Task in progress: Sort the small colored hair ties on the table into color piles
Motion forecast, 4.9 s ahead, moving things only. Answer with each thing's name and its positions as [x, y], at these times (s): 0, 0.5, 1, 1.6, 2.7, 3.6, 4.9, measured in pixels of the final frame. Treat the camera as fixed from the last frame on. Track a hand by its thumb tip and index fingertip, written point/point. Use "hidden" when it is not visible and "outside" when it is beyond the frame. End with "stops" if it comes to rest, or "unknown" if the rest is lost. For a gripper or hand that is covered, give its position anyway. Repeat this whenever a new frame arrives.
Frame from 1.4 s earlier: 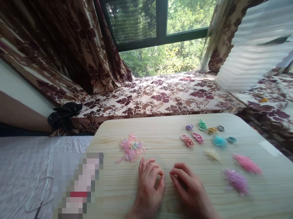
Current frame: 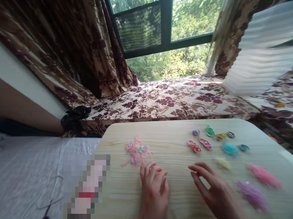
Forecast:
left hand: [161, 179]/[166, 175] [140, 161]/[146, 156] [143, 150]/[146, 149] [141, 148]/[144, 146] [137, 150]/[141, 147] [139, 153]/[142, 151] [134, 148]/[140, 144]

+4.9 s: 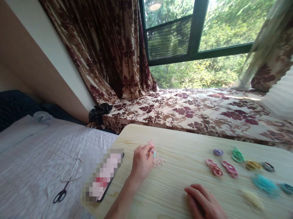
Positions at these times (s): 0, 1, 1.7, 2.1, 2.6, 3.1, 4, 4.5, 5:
purple hair tie: [152, 150] [172, 180] [176, 190] [214, 189] [220, 147] [218, 150] stops
left hand: [149, 151]/[155, 148] [164, 185]/[169, 183] [160, 184]/[167, 184] [160, 185]/[167, 184] [159, 183]/[166, 184] stops
right hand: [188, 197]/[184, 188] [185, 190]/[179, 186] [180, 188]/[179, 195] [219, 191]/[215, 193] [222, 145]/[217, 144] [221, 143]/[220, 150] [178, 182]/[174, 181] stops

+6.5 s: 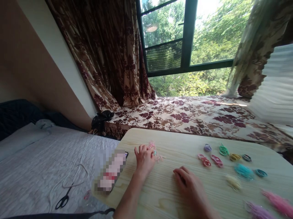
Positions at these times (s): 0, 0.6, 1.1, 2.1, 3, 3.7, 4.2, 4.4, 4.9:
green hair tie: [155, 153] [155, 153] [155, 153] [155, 153] [155, 153] [151, 162] [168, 169] [174, 171] [174, 169]
left hand: [151, 154]/[154, 154] [151, 152]/[153, 153] [150, 154]/[154, 153] [151, 149]/[153, 152] [145, 154]/[148, 155] [148, 158]/[148, 162] [164, 165]/[168, 168] [168, 167]/[172, 169] [167, 166]/[172, 169]
right hand: [176, 172]/[173, 174] [175, 172]/[172, 172] [175, 174]/[172, 172] [174, 174]/[172, 172] [175, 172]/[172, 173] [175, 172]/[172, 174] [177, 171]/[173, 170] [177, 171]/[174, 167] [178, 172]/[175, 175]

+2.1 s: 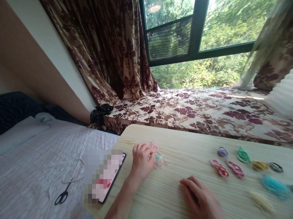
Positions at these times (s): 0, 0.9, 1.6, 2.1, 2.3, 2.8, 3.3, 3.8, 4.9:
green hair tie: [157, 158] [157, 158] [153, 168] [174, 179] [181, 184] [182, 182] [251, 167] [244, 152] [242, 154]
left hand: [152, 152]/[155, 156] [145, 159]/[149, 159] [149, 164]/[150, 169] [169, 176]/[174, 180] [174, 179]/[181, 183] [174, 179]/[180, 183] [173, 186]/[178, 184] [165, 181]/[170, 179] [152, 165]/[157, 166]
right hand: [182, 187]/[179, 183] [183, 185]/[180, 185] [183, 186]/[180, 186] [187, 185]/[181, 182] [187, 186]/[182, 179] [188, 187]/[184, 189] [256, 169]/[247, 169] [251, 150]/[246, 154] [205, 177]/[201, 175]

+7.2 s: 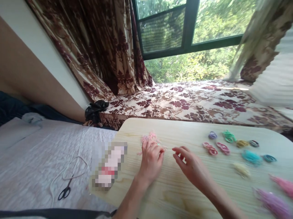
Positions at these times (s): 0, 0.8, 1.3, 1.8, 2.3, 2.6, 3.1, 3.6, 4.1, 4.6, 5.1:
thin pale yellow elastic: [166, 148] [174, 159] [221, 167] [245, 172] hidden hidden hidden hidden hidden hidden hidden
thin pale yellow elastic: hidden hidden hidden hidden [166, 149] [166, 149] [171, 149] [179, 158] [250, 173] [243, 171] hidden
left hand: [162, 151]/[165, 154] [161, 154]/[163, 157] [164, 154]/[167, 154] [161, 153]/[163, 153] [163, 151]/[166, 150] [162, 151]/[166, 150] [162, 152]/[165, 153] [163, 153]/[167, 151] [165, 157]/[169, 154] [154, 153]/[158, 152] [142, 156]/[145, 157]
right hand: [175, 154]/[171, 152] [176, 159]/[173, 163] [226, 168]/[222, 170] [254, 171]/[250, 169] [176, 150]/[172, 151] [170, 147]/[167, 149] [172, 146]/[172, 152] [181, 155]/[181, 161] [251, 171]/[250, 177] [244, 167]/[242, 167] [183, 169]/[180, 168]

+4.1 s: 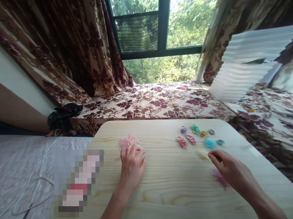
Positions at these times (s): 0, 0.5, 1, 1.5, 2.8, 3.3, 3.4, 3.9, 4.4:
thin pink elastic: hidden hidden hidden hidden [156, 165] [160, 167] [165, 171] [241, 169] [235, 162]
left hand: [143, 156]/[147, 152] [132, 154]/[136, 152] [120, 159]/[123, 160] [124, 160]/[125, 162] [154, 166]/[156, 171] [153, 165]/[156, 169] [154, 166]/[157, 168] [165, 173]/[169, 170] [154, 167]/[159, 166]
right hand: [208, 154]/[209, 158] [204, 151]/[203, 151] [159, 163]/[158, 163] [159, 163]/[158, 163] [162, 166]/[156, 159] [164, 167]/[161, 172] [169, 171]/[166, 175] [246, 172]/[240, 171] [242, 165]/[238, 159]

